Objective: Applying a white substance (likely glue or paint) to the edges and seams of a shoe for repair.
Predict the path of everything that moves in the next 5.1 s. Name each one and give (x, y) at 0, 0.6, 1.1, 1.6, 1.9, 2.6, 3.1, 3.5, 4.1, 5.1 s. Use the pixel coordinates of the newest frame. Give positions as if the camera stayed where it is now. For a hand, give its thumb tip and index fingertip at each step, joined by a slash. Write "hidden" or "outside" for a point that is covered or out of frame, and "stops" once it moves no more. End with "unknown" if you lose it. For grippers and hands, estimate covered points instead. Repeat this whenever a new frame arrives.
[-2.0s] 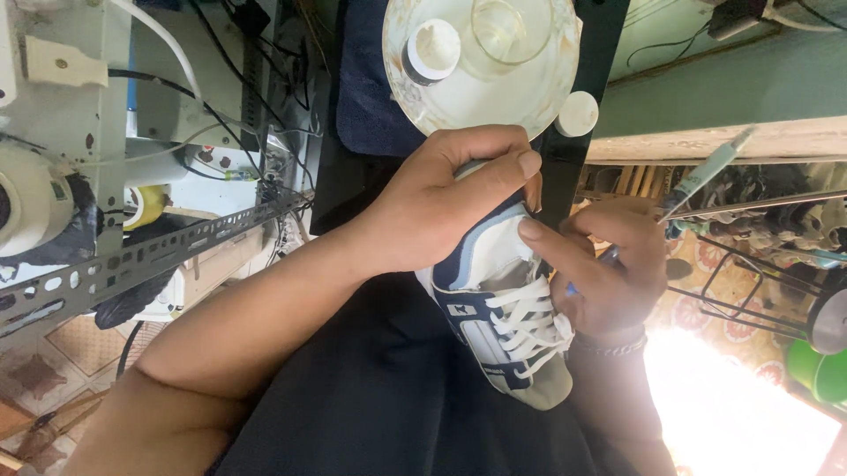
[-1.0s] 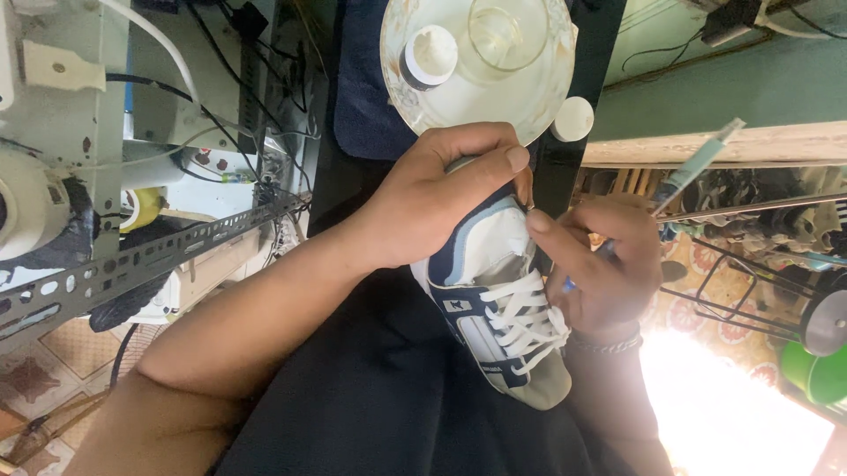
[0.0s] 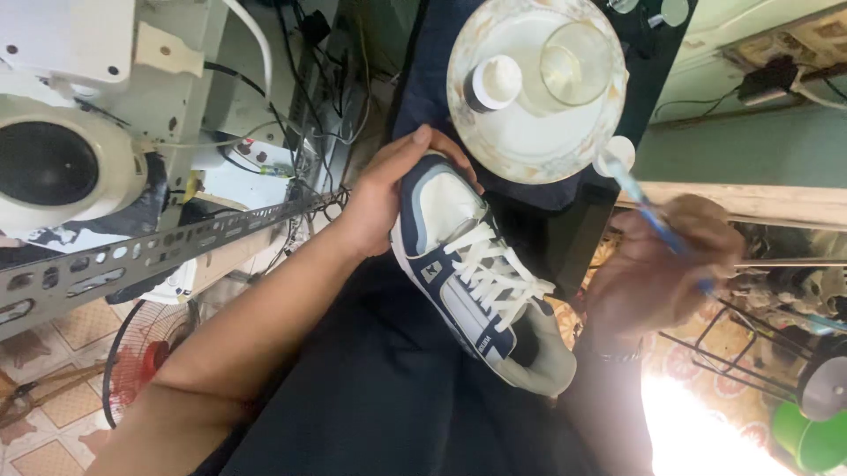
white and navy sneaker: (476, 278) (452, 266) (455, 261) (453, 264) (458, 272) (473, 333) (475, 350) stops
blue pen-shaped applicator tool: (655, 222) (538, 102) (524, 98) (596, 131) (596, 208) (558, 297) (559, 315) (556, 317) (574, 318) (564, 314)
left hand: (426, 126)/(459, 168) (407, 113)/(433, 161) (407, 109)/(434, 155) (399, 108)/(431, 155) (423, 116)/(444, 165) (492, 199)/(479, 243) (494, 228)/(486, 260) (493, 232)/(483, 265) stops
right hand: (724, 266)/(693, 226) (526, 97)/(552, 92) (509, 90)/(530, 88) (629, 130)/(638, 123) (623, 213)/(629, 222) (569, 304)/(599, 310) (580, 329)/(605, 331) (577, 328)/(603, 333) (612, 331)/(613, 331) (604, 328)/(600, 322)

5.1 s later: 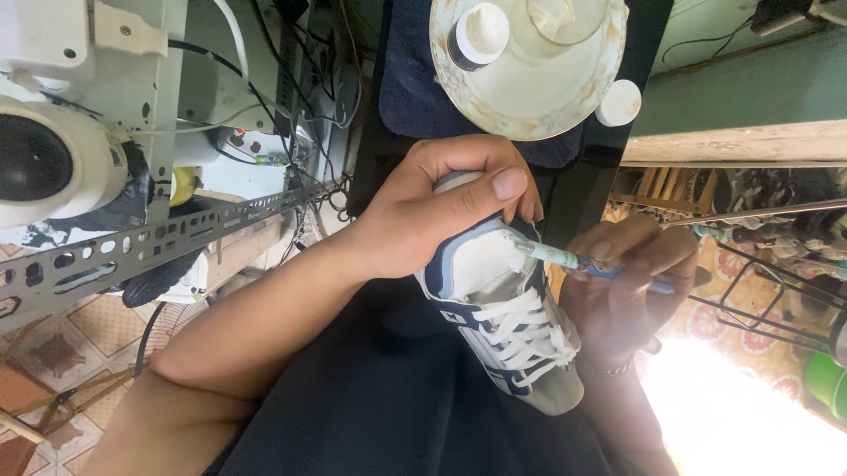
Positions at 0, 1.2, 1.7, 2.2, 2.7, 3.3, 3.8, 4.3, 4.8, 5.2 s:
blue pen-shaped applicator tool: (590, 266) (587, 267) (708, 222) (664, 205) (663, 204) (656, 202) (650, 201) (658, 200) (668, 203) (655, 194)
left hand: (513, 181)/(498, 223) (515, 181)/(497, 224) (515, 174)/(496, 219) (513, 169)/(498, 216) (517, 168)/(501, 216) (516, 169)/(503, 213) (516, 167)/(506, 206) (513, 162)/(505, 201) (516, 156)/(509, 197) (519, 161)/(512, 198)
right hand: (636, 274)/(629, 272) (622, 274)/(622, 271) (536, 274)/(552, 248) (514, 299)/(518, 234) (518, 295)/(520, 232) (534, 270)/(520, 229) (531, 267)/(516, 229) (538, 263)/(522, 225) (548, 261)/(528, 226) (536, 262)/(517, 222)

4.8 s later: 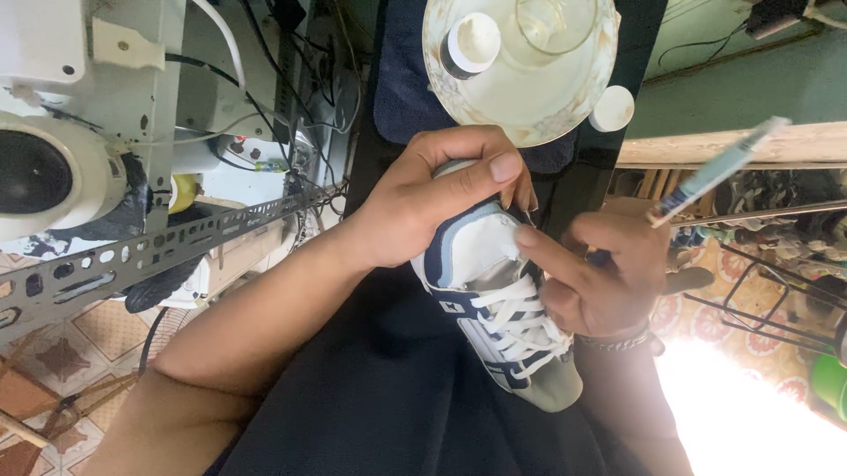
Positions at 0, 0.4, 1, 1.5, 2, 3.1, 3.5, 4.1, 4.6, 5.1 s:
white and navy sneaker: (498, 297) (500, 299) (500, 301) (510, 319) (509, 326) (508, 301) (500, 298) (496, 293) (467, 263) (460, 261)
blue pen-shaped applicator tool: (664, 209) (651, 201) (709, 287) (630, 264) (628, 289) (699, 235) (618, 219) (652, 223) (693, 239) (627, 254)
left hand: (509, 164)/(505, 204) (513, 169)/(507, 205) (505, 166)/(505, 206) (528, 203)/(511, 241) (537, 224)/(533, 252) (510, 158)/(537, 206) (488, 150)/(537, 170) (482, 144)/(533, 173) (396, 111)/(436, 139) (363, 126)/(394, 111)
right hand: (545, 267)/(524, 233) (533, 268)/(514, 228) (792, 336)/(757, 245) (658, 268)/(654, 259) (636, 300)/(657, 290) (578, 257)/(581, 237) (529, 253)/(684, 235) (559, 272)/(559, 229) (680, 230)/(704, 209) (624, 231)/(652, 204)

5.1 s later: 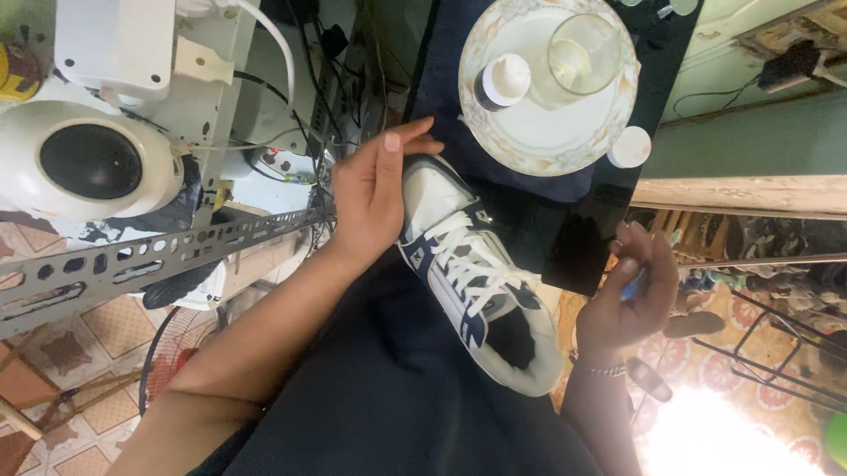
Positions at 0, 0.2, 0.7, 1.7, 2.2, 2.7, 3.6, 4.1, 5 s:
white and navy sneaker: (474, 274) (475, 273) (480, 276) (477, 281) (498, 323) (511, 333) (504, 251) (504, 251) (505, 269)
blue pen-shaped applicator tool: (635, 280) (637, 273) (635, 270) (688, 278) (733, 284) (634, 268) (585, 104) (570, 104) (599, 202)
left hand: (397, 139)/(424, 129) (418, 164)/(415, 110) (440, 180)/(433, 124) (403, 158)/(431, 137) (431, 195)/(491, 190) (467, 210)/(520, 206) (472, 97)/(484, 66) (463, 102)/(475, 70) (446, 125)/(490, 128)
right hand: (633, 259)/(661, 235) (626, 255)/(656, 234) (613, 257)/(641, 234) (686, 284)/(732, 256) (783, 319)/(767, 298) (664, 269)/(671, 269) (570, 103)/(597, 97) (553, 103)/(586, 90) (619, 207)/(633, 187)

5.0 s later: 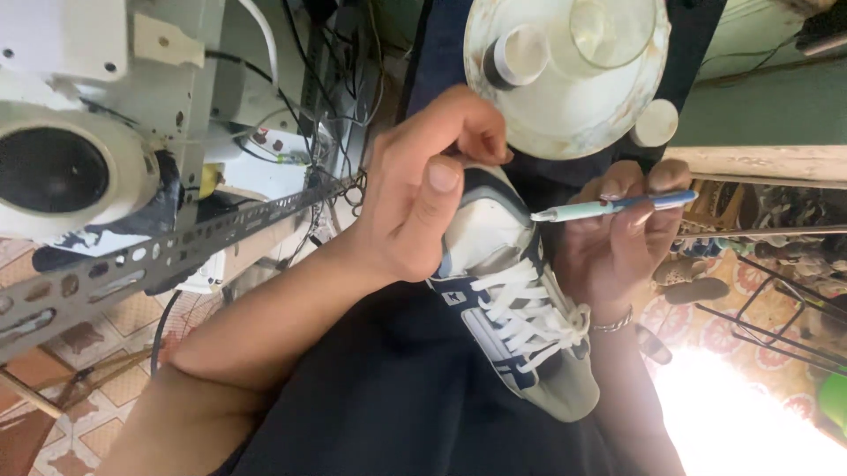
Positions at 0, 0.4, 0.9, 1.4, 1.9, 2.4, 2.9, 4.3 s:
white and navy sneaker: (511, 294) (502, 313) (503, 317) (505, 318) (507, 320) (508, 315) (501, 266) (509, 251)
blue pen-shaped applicator tool: (614, 206) (598, 225) (591, 234) (614, 254) (607, 255) (673, 221) (612, 191) (618, 168)
left hand: (441, 165)/(493, 141) (447, 220)/(474, 200) (461, 233)/(469, 211) (477, 223)/(475, 211) (479, 228)/(477, 215) (471, 203)/(485, 193) (466, 182)/(468, 126) (457, 132)/(467, 110)
right hand: (637, 215)/(652, 190) (616, 233)/(629, 224) (598, 243)/(626, 233) (617, 260)/(660, 247) (609, 266)/(653, 251) (688, 266)/(703, 242) (612, 218)/(616, 190) (617, 209)/(623, 179)

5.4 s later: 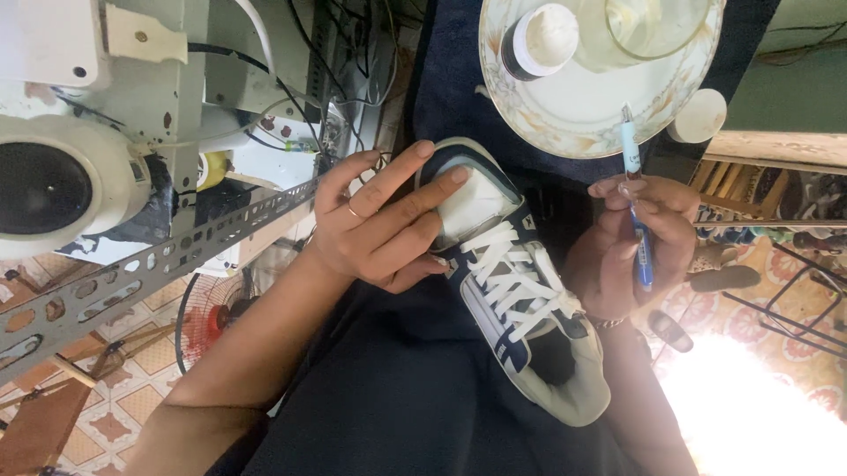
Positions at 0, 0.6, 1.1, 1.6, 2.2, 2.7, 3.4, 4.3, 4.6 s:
white and navy sneaker: (510, 278) (512, 279) (513, 281) (513, 281) (514, 280) (508, 281) (514, 308) (511, 321) (522, 364)
blue pen-shaped applicator tool: (637, 198) (636, 200) (637, 201) (636, 202) (636, 200) (650, 215) (692, 249) (770, 267) (748, 321)
left hand: (449, 262)/(423, 218) (450, 276)/(427, 240) (466, 272)/(444, 224) (472, 286)/(454, 244) (465, 243)/(436, 205) (447, 194)/(441, 140) (434, 180)/(463, 152) (419, 175)/(453, 166) (431, 236)/(475, 225)
right hand: (625, 244)/(642, 206) (625, 244)/(642, 205) (625, 247)/(644, 209) (627, 249)/(641, 208) (623, 244)/(637, 209) (710, 236)/(705, 223) outside/(745, 303) outside outside/(816, 364)

